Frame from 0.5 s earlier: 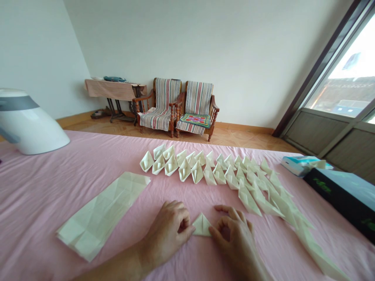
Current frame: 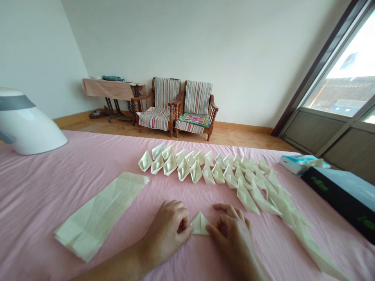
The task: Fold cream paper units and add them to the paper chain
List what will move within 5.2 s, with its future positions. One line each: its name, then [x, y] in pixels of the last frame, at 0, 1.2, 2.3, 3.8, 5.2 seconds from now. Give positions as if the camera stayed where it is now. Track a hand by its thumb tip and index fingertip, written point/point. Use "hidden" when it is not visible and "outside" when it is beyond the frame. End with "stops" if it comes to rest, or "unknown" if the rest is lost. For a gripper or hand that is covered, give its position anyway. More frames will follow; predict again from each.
left hand: [188, 229]/[184, 232] [200, 230]/[210, 230] [196, 226]/[207, 224] [191, 234]/[198, 225] [198, 231]/[196, 236]
right hand: [212, 226]/[214, 235] [216, 246]/[200, 233] [215, 251]/[199, 233] [222, 251]/[209, 233] [205, 232]/[204, 237]

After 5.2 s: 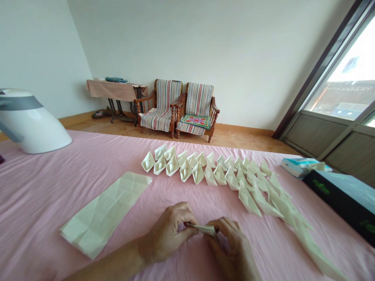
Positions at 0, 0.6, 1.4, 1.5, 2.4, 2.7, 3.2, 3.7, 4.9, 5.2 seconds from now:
folded cream paper boat: [204, 229] [198, 219] [203, 219] [204, 219] [202, 217] [200, 217] [200, 216] [200, 216] [200, 224] [199, 225]
left hand: [200, 231]/[199, 235] [193, 214]/[187, 223] [203, 228]/[203, 217] [202, 229]/[204, 212] [200, 230]/[204, 211] [200, 222]/[203, 213] [200, 220]/[201, 212] [199, 220]/[199, 207] [194, 219]/[196, 216] [194, 218]/[196, 218]
right hand: [207, 232]/[206, 237] [214, 230]/[211, 221] [205, 225]/[206, 214] [204, 224]/[205, 215] [200, 224]/[199, 211] [200, 225]/[199, 213] [200, 222]/[200, 213] [203, 222]/[204, 211] [206, 223]/[204, 221] [206, 224]/[203, 220]

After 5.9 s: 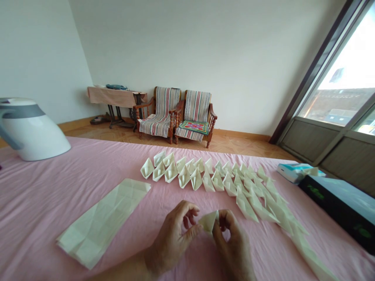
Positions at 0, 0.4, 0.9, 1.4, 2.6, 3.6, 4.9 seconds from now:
folded cream paper boat: [209, 222] [209, 225] [206, 229] [206, 223] [200, 227] [199, 230] [203, 235]
left hand: [203, 224]/[201, 218] [203, 220]/[202, 217] [203, 217]/[196, 224] [208, 234]/[200, 226] [194, 230]/[198, 224] [183, 231]/[192, 229] [193, 235]/[201, 234]
right hand: [214, 219]/[214, 226] [211, 220]/[212, 226] [206, 223]/[207, 232] [205, 227]/[205, 231] [209, 232]/[207, 236] [210, 236]/[204, 235] [214, 235]/[204, 230]

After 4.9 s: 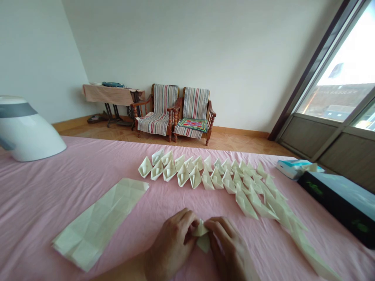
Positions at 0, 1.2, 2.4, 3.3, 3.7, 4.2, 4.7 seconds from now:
left hand: [192, 233]/[200, 233] [196, 246]/[202, 257] [190, 241]/[209, 239] [192, 225]/[195, 229] [188, 225]/[195, 229] [195, 229]/[196, 228] [196, 230]/[198, 230]
right hand: [213, 234]/[202, 229] [212, 253]/[201, 252] [219, 254]/[202, 225] [215, 257]/[203, 237] [195, 264]/[192, 228] [207, 262]/[200, 263] [215, 240]/[208, 244]

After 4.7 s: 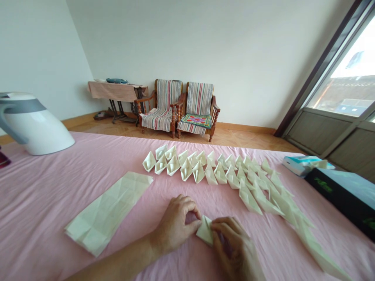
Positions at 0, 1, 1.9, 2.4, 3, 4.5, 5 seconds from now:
folded cream paper boat: [205, 230] [208, 220] [202, 220] [202, 221] [203, 223] [204, 207] [203, 223]
left hand: [199, 223]/[201, 222] [201, 213]/[203, 211] [196, 212]/[200, 217] [192, 209]/[194, 214] [197, 218]/[199, 220] [191, 198]/[183, 205] [182, 219]/[186, 219]
right hand: [218, 233]/[211, 236] [223, 227]/[220, 219] [211, 217]/[207, 225] [217, 216]/[214, 222] [212, 223]/[206, 223] [223, 213]/[221, 219] [221, 224]/[221, 225]

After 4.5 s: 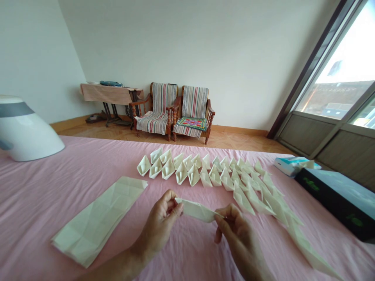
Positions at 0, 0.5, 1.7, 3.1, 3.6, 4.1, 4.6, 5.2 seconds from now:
folded cream paper boat: [199, 211] [198, 227] [203, 228] [200, 226] stops
left hand: [186, 202]/[178, 210] [177, 224]/[181, 223] [196, 242]/[202, 231] [188, 242]/[191, 243] [187, 239]/[184, 245] [177, 228]/[182, 228] [191, 242]/[191, 247] [189, 237]/[187, 245]
right hand: [217, 215]/[216, 222] [216, 227]/[216, 228] [225, 233]/[213, 224] [222, 248]/[208, 233] [212, 245]/[199, 235] [205, 247]/[192, 230] [210, 244]/[196, 235] [219, 249]/[203, 239]

